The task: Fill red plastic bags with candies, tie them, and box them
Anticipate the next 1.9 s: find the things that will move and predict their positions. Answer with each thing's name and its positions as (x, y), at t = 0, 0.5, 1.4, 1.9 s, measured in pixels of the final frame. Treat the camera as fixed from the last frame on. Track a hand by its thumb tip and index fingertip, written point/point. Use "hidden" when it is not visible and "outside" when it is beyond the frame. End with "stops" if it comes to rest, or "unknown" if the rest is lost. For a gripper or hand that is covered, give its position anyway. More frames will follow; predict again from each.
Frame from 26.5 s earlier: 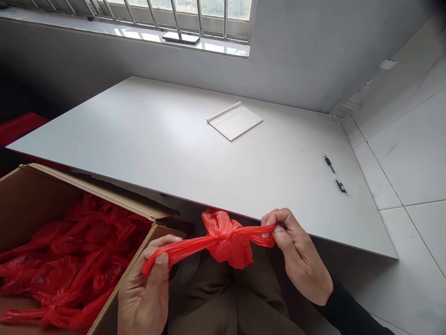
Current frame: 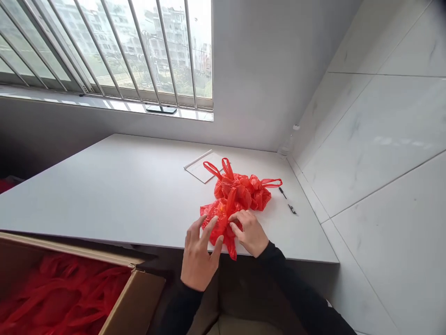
left hand: (218, 236)/(218, 222) (218, 226)/(221, 215) (201, 221)/(195, 216) (186, 219)/(182, 220)
right hand: (233, 222)/(229, 223) (237, 223)/(236, 210) (235, 216)/(230, 209) (230, 215)/(228, 216)

